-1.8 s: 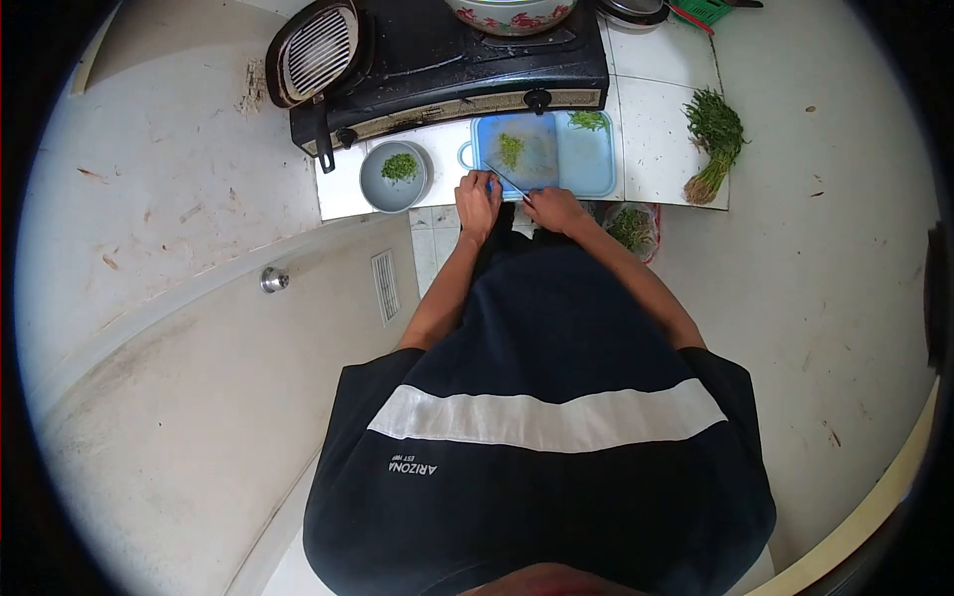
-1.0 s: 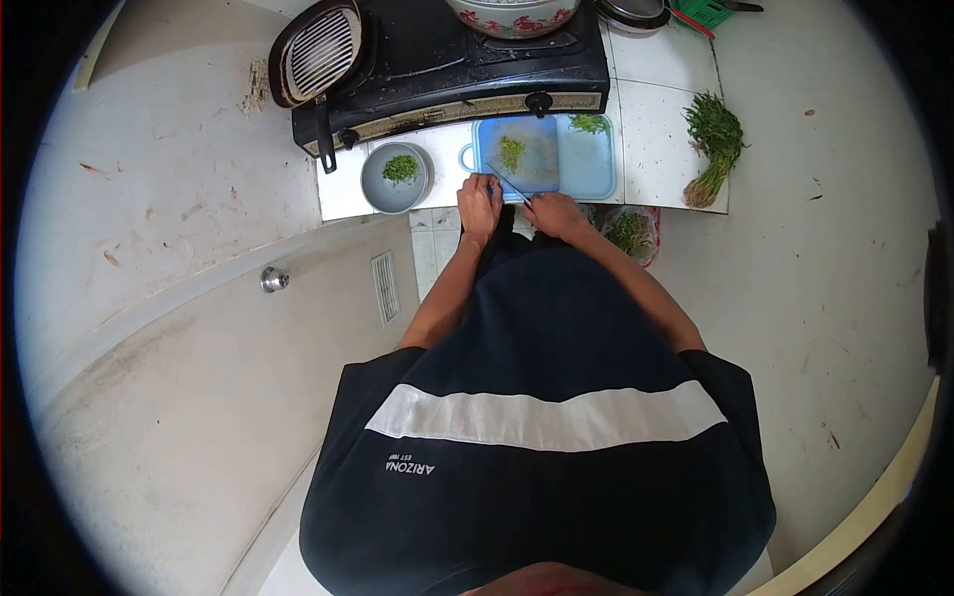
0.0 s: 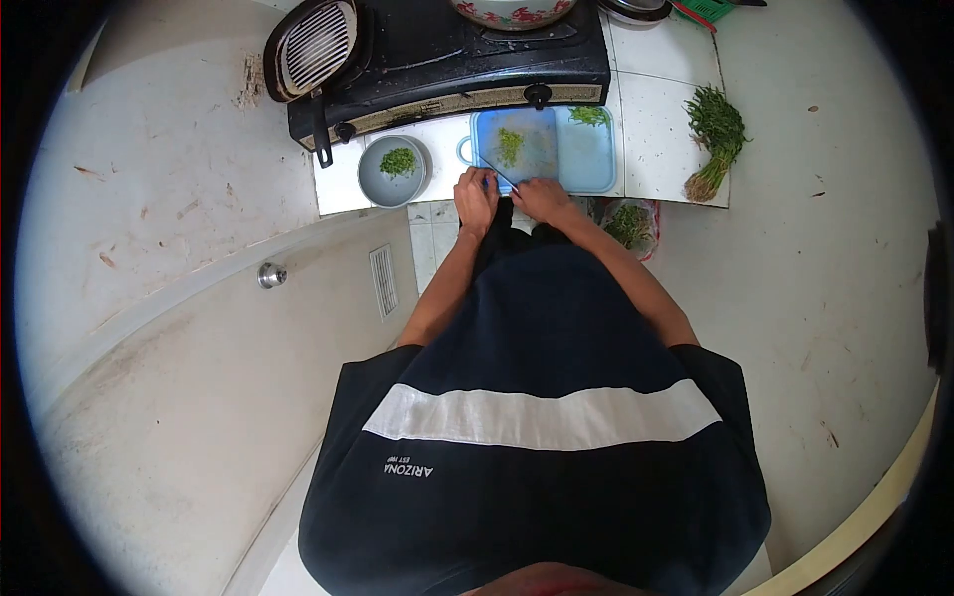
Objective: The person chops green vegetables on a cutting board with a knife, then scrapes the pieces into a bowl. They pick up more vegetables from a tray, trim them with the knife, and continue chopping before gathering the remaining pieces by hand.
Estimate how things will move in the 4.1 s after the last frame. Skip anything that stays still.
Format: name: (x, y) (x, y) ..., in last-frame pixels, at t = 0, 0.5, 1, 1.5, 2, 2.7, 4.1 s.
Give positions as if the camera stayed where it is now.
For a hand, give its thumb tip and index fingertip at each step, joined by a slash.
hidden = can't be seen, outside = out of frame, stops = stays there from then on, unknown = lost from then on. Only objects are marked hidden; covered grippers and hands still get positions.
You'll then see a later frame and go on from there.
kitchen knife with red handle: (508, 180) (509, 177) (510, 179) (515, 178) (512, 183) (514, 183) (527, 168)
left hand: (493, 175)/(490, 174) (492, 176)/(490, 173) (491, 175)/(489, 172) (494, 175)/(490, 172) (491, 172)/(486, 171) (486, 171)/(484, 170) (492, 161)/(504, 138)
right hand: (511, 196)/(524, 197) (513, 196)/(527, 197) (515, 194)/(530, 194) (521, 195)/(534, 196) (517, 196)/(531, 196) (519, 195)/(532, 194) (528, 185)/(542, 182)

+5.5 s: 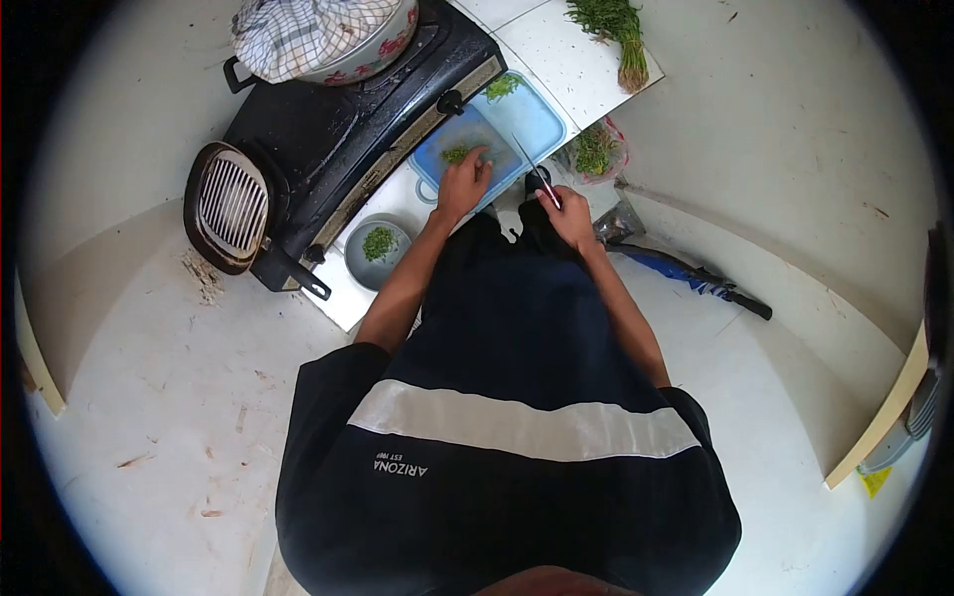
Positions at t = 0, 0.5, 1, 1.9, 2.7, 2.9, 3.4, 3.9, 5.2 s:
kitchen knife with red handle: (538, 173) (542, 149) (555, 159) (565, 168) (559, 164) (558, 163) (562, 163) (569, 170) (511, 88)
small bunch of green vegetable sprigs: (501, 88) (501, 88) (513, 82) (510, 85) (504, 87) (504, 86) (507, 89) (508, 89) (494, 137)
left hand: (489, 165)/(486, 149) (517, 111)/(519, 93) (527, 107)/(525, 90) (514, 91)/(508, 81) (512, 88)/(508, 85) (512, 86)/(506, 83) (518, 89)/(515, 87) (521, 100)/(516, 98) (506, 141)/(506, 135)
right hand: (538, 192)/(550, 196) (539, 168)/(546, 179) (551, 177)/(556, 187) (561, 188)/(563, 200) (555, 182)/(558, 194) (556, 182)/(561, 197) (559, 181)/(563, 196) (564, 187)/(568, 200) (510, 128)/(510, 128)

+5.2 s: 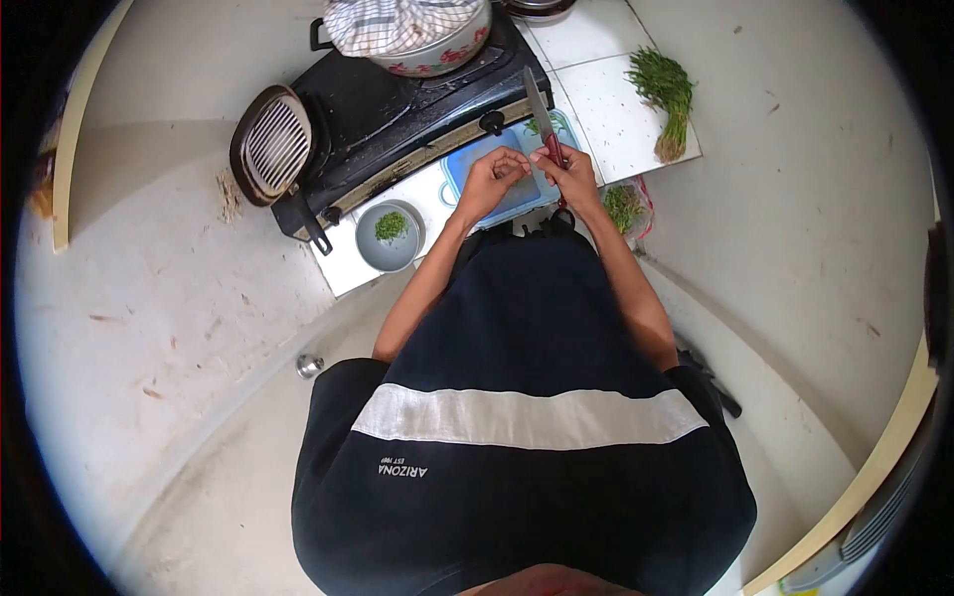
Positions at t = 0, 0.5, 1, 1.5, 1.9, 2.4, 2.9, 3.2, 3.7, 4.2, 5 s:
kitchen knife with red handle: (544, 124) (525, 111) (501, 139) (490, 205) (491, 192) (485, 174) (488, 178) (490, 173) (500, 197) stops
small bunch of green vegetable sprigs: (519, 164) (478, 174) (462, 187) (420, 217) (418, 217) (423, 208) (421, 212) (447, 206) (477, 198) stops
left hand: (525, 169)/(527, 164) (495, 169)/(491, 159) (467, 179)/(468, 173) (413, 208)/(417, 204) (412, 206)/(416, 202) (420, 198)/(423, 193) (421, 203)/(426, 199) (448, 201)/(448, 196) (477, 201)/(477, 196) (477, 204)/(478, 199) (478, 213)/(479, 205)
right hand: (532, 159)/(533, 159) (522, 148)/(525, 148) (510, 161)/(524, 164) (517, 210)/(515, 200) (516, 195)/(514, 186) (507, 181)/(505, 171) (510, 184)/(507, 174) (507, 187)/(510, 179) (512, 211)/(523, 205) stops

